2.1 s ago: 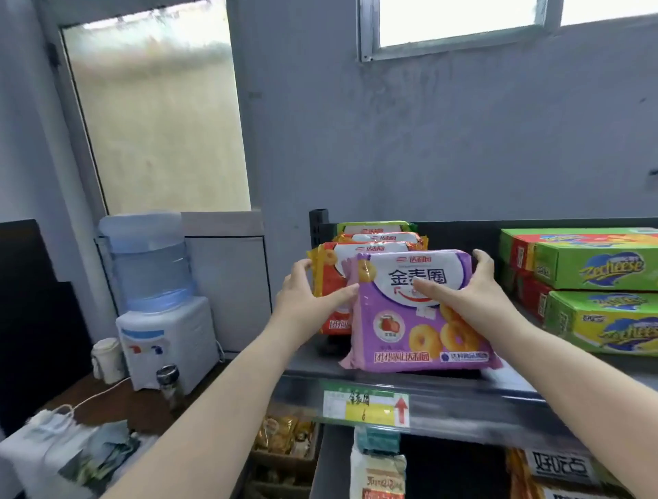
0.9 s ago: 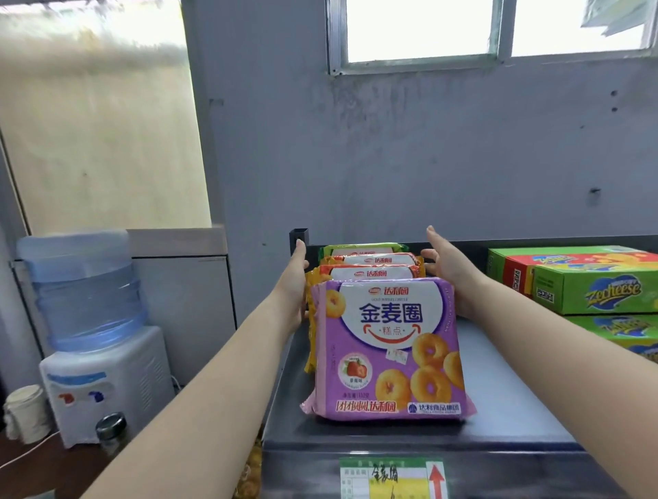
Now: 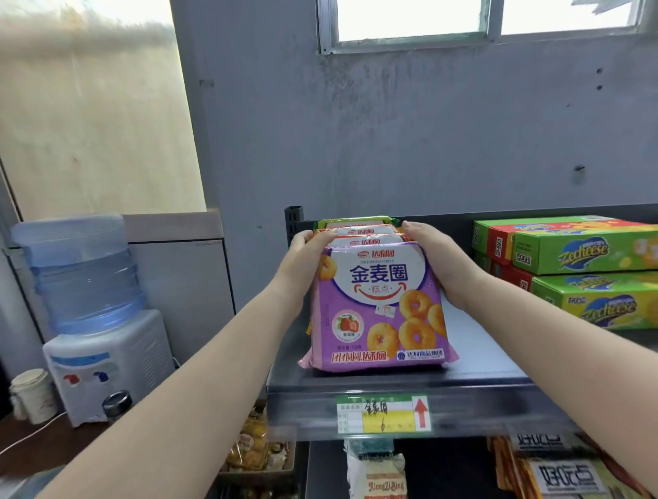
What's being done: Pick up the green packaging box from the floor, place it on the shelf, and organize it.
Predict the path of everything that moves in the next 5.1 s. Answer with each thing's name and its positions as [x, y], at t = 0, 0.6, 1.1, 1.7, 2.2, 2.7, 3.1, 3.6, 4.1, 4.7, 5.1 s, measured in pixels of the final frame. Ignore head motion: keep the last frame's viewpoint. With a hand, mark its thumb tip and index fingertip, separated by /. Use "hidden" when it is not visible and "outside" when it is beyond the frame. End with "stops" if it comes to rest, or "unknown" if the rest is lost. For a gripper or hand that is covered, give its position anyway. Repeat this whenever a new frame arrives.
purple ring-biscuit bag: [376, 307] [373, 307] [355, 308] stops
green Zecheese biscuit box: [591, 250] [591, 250] [591, 250] [590, 252] [582, 254] [585, 256] [570, 260] [572, 259] [616, 250] [613, 249] [605, 250]
left hand: [337, 230]/[327, 240] [357, 279]/[321, 242] [509, 225]/[476, 180] [589, 236]/[529, 212] [577, 229]/[526, 207] [563, 209]/[517, 196] [544, 220]/[500, 202] [546, 214]/[497, 204] [603, 258]/[548, 219] [620, 276]/[545, 226] [623, 278]/[542, 228]
right hand: [398, 225]/[392, 232] [371, 292]/[400, 233] [509, 237]/[519, 195] [651, 229]/[646, 195] [645, 224]/[631, 208] [619, 215]/[604, 200] [601, 210]/[586, 202] [591, 211]/[582, 212] outside/[657, 218] outside outside

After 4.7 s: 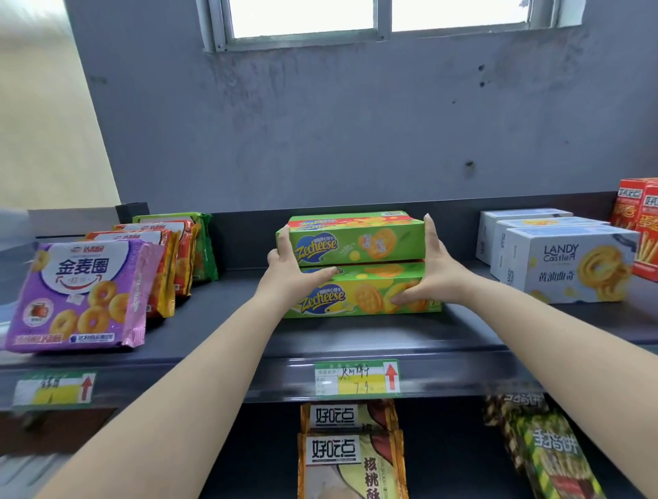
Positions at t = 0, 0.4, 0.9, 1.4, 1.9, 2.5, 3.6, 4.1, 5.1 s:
pale blue Landy Castle cookie box: [576, 264] [576, 264] [576, 264] [576, 264] [576, 264] [570, 266] [590, 262] stops
left hand: [334, 267]/[288, 222] [337, 269]/[286, 224] [338, 287]/[298, 242] [392, 280]/[365, 242] [508, 232]/[471, 204] [554, 212]/[504, 214] [577, 222]/[538, 206] [607, 191]/[574, 178] outside
right hand: [390, 300]/[425, 212] [388, 300]/[425, 211] [385, 302]/[418, 232] [473, 281]/[496, 224] [568, 222]/[579, 179] [595, 207]/[581, 213] [585, 222]/[570, 208] [657, 199]/[641, 175] outside

